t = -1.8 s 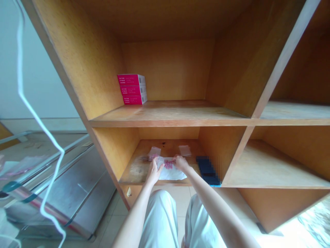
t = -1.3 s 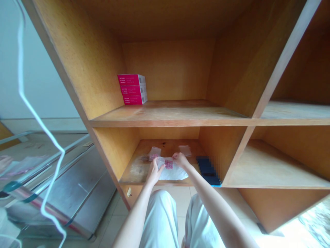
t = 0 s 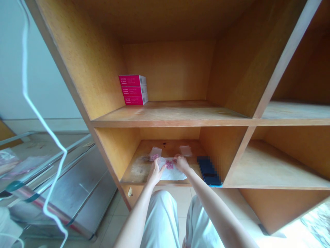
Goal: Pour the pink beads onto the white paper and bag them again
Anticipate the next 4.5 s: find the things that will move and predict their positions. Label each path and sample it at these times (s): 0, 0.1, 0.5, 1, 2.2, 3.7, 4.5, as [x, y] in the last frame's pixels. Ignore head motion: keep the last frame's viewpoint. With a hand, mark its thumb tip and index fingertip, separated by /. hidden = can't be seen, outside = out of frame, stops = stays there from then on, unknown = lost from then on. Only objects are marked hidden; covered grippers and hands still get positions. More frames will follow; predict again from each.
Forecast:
right hand: [176, 161]/[174, 162] [175, 159]/[173, 160] [165, 158]/[164, 159] unknown

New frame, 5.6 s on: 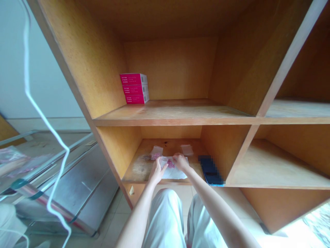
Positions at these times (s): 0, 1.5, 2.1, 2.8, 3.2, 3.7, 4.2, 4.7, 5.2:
small clear zip bag with pink beads: [163, 162] [163, 162] [163, 162] [163, 161] [167, 160] [168, 160] [171, 161] stops
left hand: [166, 165]/[162, 158] [166, 165]/[162, 158] [165, 165]/[161, 158] [168, 165]/[162, 156] [164, 155]/[165, 157] [164, 155]/[166, 155] [169, 156]/[169, 157] [171, 155]/[170, 155] [171, 155]/[171, 155]
right hand: [174, 159]/[172, 161] [172, 164]/[171, 167] [167, 155]/[166, 158] [168, 162]/[167, 164] [172, 156]/[171, 152] [173, 154]/[173, 158] [174, 155]/[174, 158] [173, 156]/[171, 156] [174, 155]/[172, 156]

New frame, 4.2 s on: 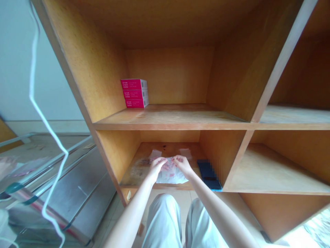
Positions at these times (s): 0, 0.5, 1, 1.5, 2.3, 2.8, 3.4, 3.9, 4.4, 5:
small clear zip bag with pink beads: [169, 165] [169, 165] [170, 165] [170, 168] [169, 167] [169, 167] [170, 161] [167, 155] [155, 151] [157, 153]
left hand: [167, 160]/[167, 161] [169, 159]/[169, 159] [169, 159]/[170, 159] [170, 161]/[170, 161] [167, 162]/[168, 162] [166, 161]/[168, 161] [164, 159]/[162, 154] [171, 163]/[165, 156] [157, 157]/[153, 151] [160, 155]/[154, 152]
right hand: [172, 159]/[172, 162] [171, 160]/[170, 160] [173, 159]/[170, 160] [173, 161]/[171, 162] [175, 162]/[171, 164] [174, 162]/[170, 162] [175, 156]/[172, 155] [171, 151]/[167, 150] [178, 157]/[176, 153] [182, 164]/[179, 162]

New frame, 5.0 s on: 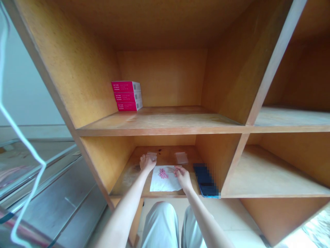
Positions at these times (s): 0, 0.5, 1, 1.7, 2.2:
empty clear zip bag: [181, 158] [181, 158] [180, 157] [180, 156] [171, 157]
left hand: [155, 160]/[149, 157] [152, 158]/[147, 153] [145, 173]/[143, 169] [146, 175]/[144, 170] [156, 170]/[153, 167]
right hand: [177, 170]/[174, 167] [178, 169]/[176, 166] [179, 163]/[182, 155] [183, 159]/[183, 155] [177, 163]/[173, 158]

